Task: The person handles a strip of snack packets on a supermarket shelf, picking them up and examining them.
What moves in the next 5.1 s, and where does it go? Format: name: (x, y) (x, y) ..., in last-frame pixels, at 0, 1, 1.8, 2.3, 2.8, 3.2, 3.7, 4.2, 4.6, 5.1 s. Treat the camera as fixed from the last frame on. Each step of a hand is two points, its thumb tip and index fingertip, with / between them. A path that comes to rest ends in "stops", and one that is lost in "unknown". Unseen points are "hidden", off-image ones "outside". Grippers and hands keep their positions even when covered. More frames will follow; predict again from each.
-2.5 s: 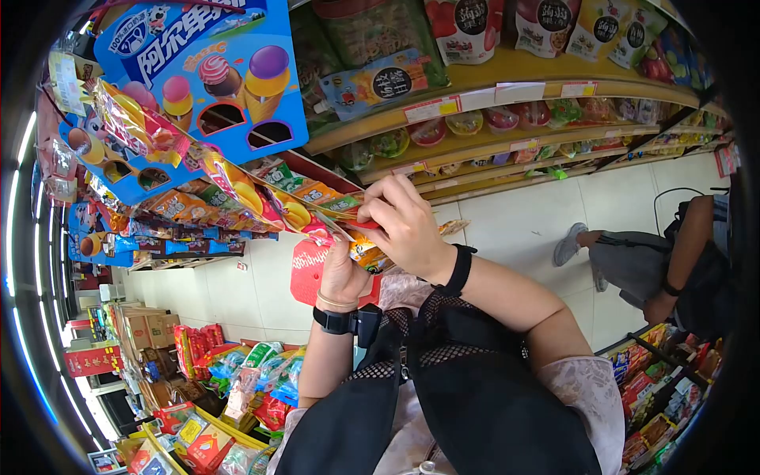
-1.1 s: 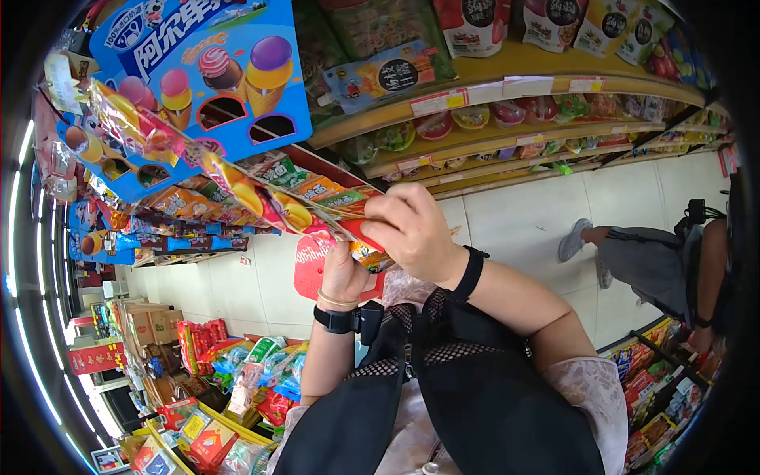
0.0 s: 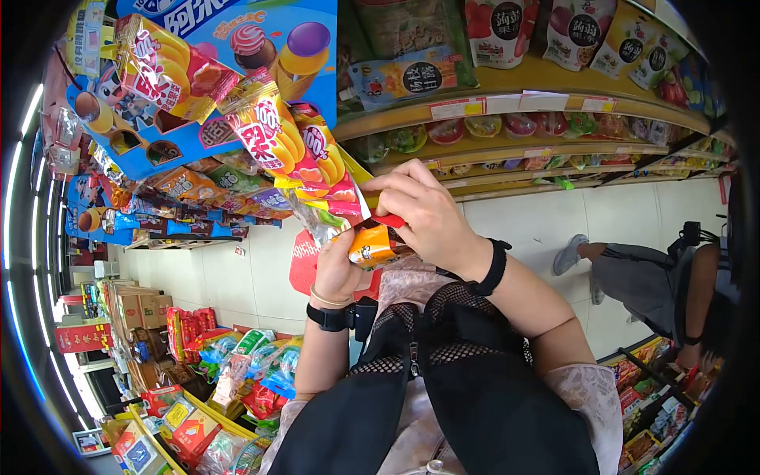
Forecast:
yellow hanging strip of fruit candy packets: (264, 131) (264, 125) (266, 128) (267, 138) (263, 142) (264, 147) (261, 143) (265, 143) (261, 143) (256, 146)
orange snack packet: (375, 246) (385, 248) (387, 245) (386, 248) (387, 253) (388, 256) (390, 258) (390, 260) (391, 263) (386, 259)
left hand: (350, 226)/(359, 205) (346, 222)/(356, 201) (347, 223)/(353, 196) (345, 229)/(350, 199) (348, 231)/(351, 207) (354, 234)/(357, 207) (357, 238)/(358, 214) (356, 238)/(358, 216) (357, 238)/(361, 227) (358, 235)/(355, 217)
right hand: (390, 213)/(389, 206) (390, 207)/(392, 199) (393, 208)/(395, 201) (384, 193)/(389, 187) (386, 201)/(384, 193) (388, 209)/(384, 202) (389, 205)/(391, 195) (388, 200)/(394, 192) (393, 194)/(406, 181) (410, 203)/(423, 188)

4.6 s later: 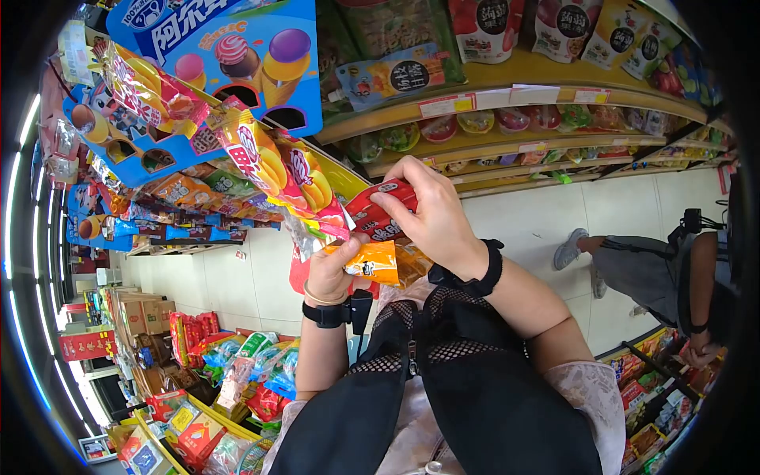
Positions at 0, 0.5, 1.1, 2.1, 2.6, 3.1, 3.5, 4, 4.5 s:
yellow hanging strip of fruit candy packets: (252, 147) (247, 151) (252, 144) (246, 168) (242, 170) (238, 182) (238, 188) (242, 183) (227, 206)
red noodle snack packet: (380, 210) (375, 208) (382, 201) (364, 256) (357, 264) (343, 280) (351, 284) (349, 285) (339, 293)
orange snack packet: (384, 261) (379, 258) (375, 246) (408, 248) (395, 293) (397, 282) (394, 261) (380, 260) (368, 272)
left hand: (349, 238)/(353, 227) (350, 235)/(346, 217) (350, 222)/(344, 204) (337, 224)/(341, 214) (340, 227)/(346, 220) (337, 235)/(342, 226) (343, 237)/(350, 231) (344, 248)/(352, 224) (322, 270)/(334, 234)
right hand: (381, 193)/(393, 179) (399, 202)/(412, 186) (385, 255)/(389, 242) (419, 229)/(420, 225) (397, 272)/(398, 262) (394, 271)/(398, 259) (400, 244)/(409, 237) (393, 255)/(397, 251) (363, 249)/(373, 241)

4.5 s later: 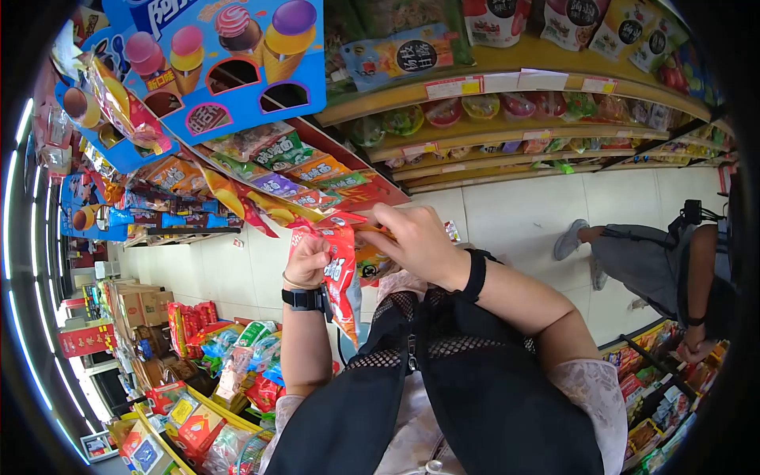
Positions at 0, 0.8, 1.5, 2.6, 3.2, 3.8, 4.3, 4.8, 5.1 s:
yellow hanging strip of fruit candy packets: (226, 188) (234, 171) (242, 164) (238, 169) (238, 167) (231, 174) (233, 177) (228, 181) (232, 171)
red noodle snack packet: (342, 279) (362, 273) (370, 270) (372, 261) (376, 272) (371, 276) stops
orange snack packet: (374, 256) (388, 250) (426, 218) (389, 213) (384, 212) (388, 219) (466, 195) (371, 219) (371, 221)
left hand: (325, 256)/(337, 218) (344, 225)/(354, 206) (331, 209)/(362, 202) (333, 209)/(355, 197) (333, 213)/(361, 202) (338, 216)/(351, 229) (320, 220)/(349, 202) (314, 228)/(346, 212) (317, 225)/(351, 216)
right hand: (369, 233)/(380, 225) (366, 226)/(381, 221) (385, 242)/(379, 231) (390, 213)/(400, 203) (392, 217)/(400, 208) (394, 218)/(403, 210) (384, 222)/(390, 213) stops

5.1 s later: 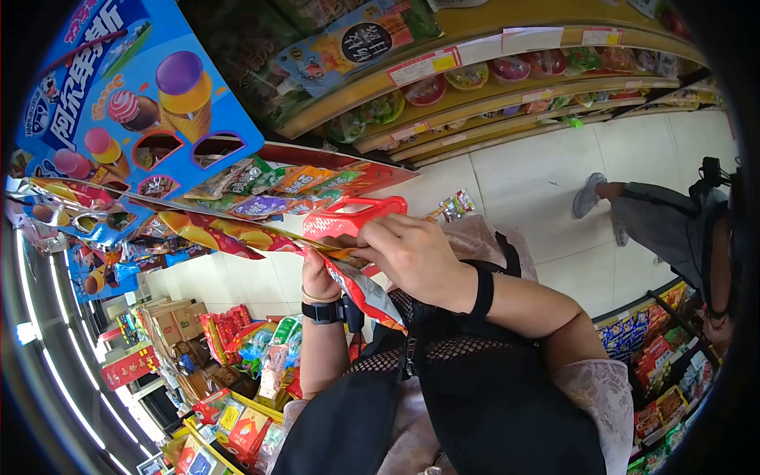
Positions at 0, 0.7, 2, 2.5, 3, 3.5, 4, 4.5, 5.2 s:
yellow hanging strip of fruit candy packets: (199, 228) (198, 236) (201, 237) (201, 235) (206, 223) (212, 225) (204, 222) (204, 216) (194, 165)
red noodle snack packet: (366, 292) (367, 290) (372, 289) (372, 291) (368, 277) (375, 283) (374, 284) (376, 289) (371, 265)
orange snack packet: (344, 252) (436, 208) (443, 205) (448, 212) (428, 211) (421, 202) (358, 246) (353, 257) (381, 237)
left hand: (301, 251)/(335, 233) (324, 244)/(337, 226) (324, 246)/(329, 216) (326, 248)/(329, 218) (329, 246)/(338, 226) (333, 245)/(339, 217) (328, 250)/(338, 213) (330, 252)/(342, 221) (339, 238)/(337, 208)
right hand: (362, 249)/(369, 239) (376, 259)/(372, 249) (368, 250)/(364, 236) (368, 251)/(363, 237) (375, 251)/(371, 239) (366, 248)/(365, 240) (370, 247)/(370, 233) (376, 264)/(371, 255) (372, 230)/(371, 221)

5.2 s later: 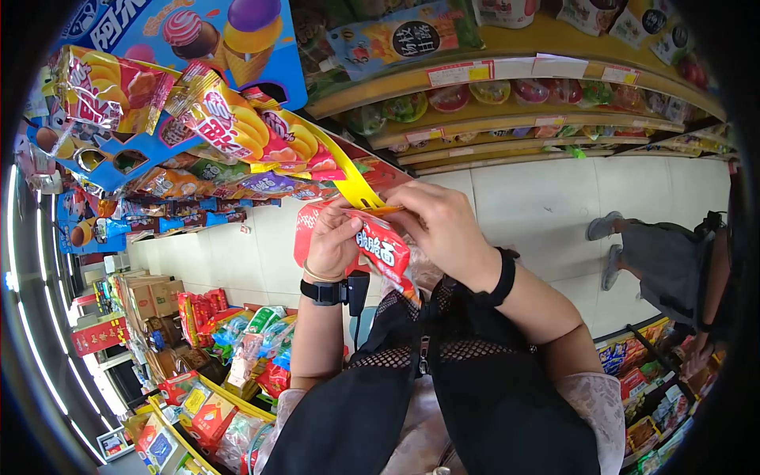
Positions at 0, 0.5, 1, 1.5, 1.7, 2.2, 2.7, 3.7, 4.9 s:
yellow hanging strip of fruit candy packets: (223, 119) (231, 138) (245, 127) (245, 129) (248, 116) (250, 141) (252, 151) (237, 142) (226, 148)
red noodle snack packet: (384, 252) (359, 251) (351, 264) (364, 272) (364, 272) (381, 279) (374, 286) (339, 279) (356, 227)
orange snack packet: (404, 222) (381, 214) (388, 221) (413, 258) (418, 267) (373, 256) (365, 258) (361, 240) hidden
left hand: (356, 221)/(358, 191) (337, 222)/(337, 198) (356, 212)/(362, 201) (378, 222)/(383, 209) (376, 221)/(380, 203) (380, 238)/(379, 223) (374, 251)/(371, 236) (327, 230)/(335, 206) (301, 198)/(322, 191)
right hand: (397, 214)/(398, 204) (398, 196)/(402, 190) (409, 195)/(412, 190) (434, 238)/(436, 231) (437, 245)/(440, 238) (387, 239)/(394, 229) (380, 241)/(386, 233) (383, 254)/(386, 234) (363, 213)/(367, 200)

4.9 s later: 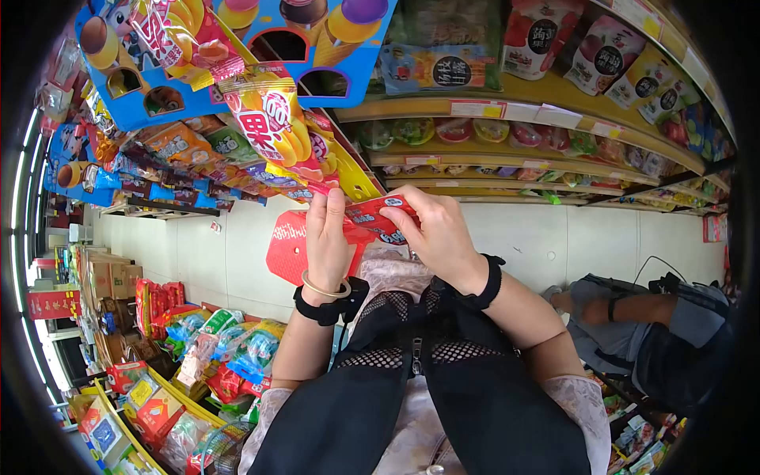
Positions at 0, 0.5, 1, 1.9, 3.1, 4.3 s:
yellow hanging strip of fruit candy packets: (268, 119) (275, 119) (284, 127) (297, 123) (301, 124) (250, 116)
red noodle snack packet: (378, 221) (370, 227) (371, 220) (397, 246) (379, 241) (350, 192)
left hand: (331, 184)/(350, 183) (327, 194)/(347, 212) (331, 201)/(351, 210) (338, 198)/(355, 186) (349, 205)/(359, 181) (344, 198)/(336, 195)
right hand: (389, 208)/(392, 198) (373, 206)/(384, 199) (367, 192)/(381, 178) (398, 220)/(410, 207) (390, 215)/(408, 212) (446, 225)/(449, 212)

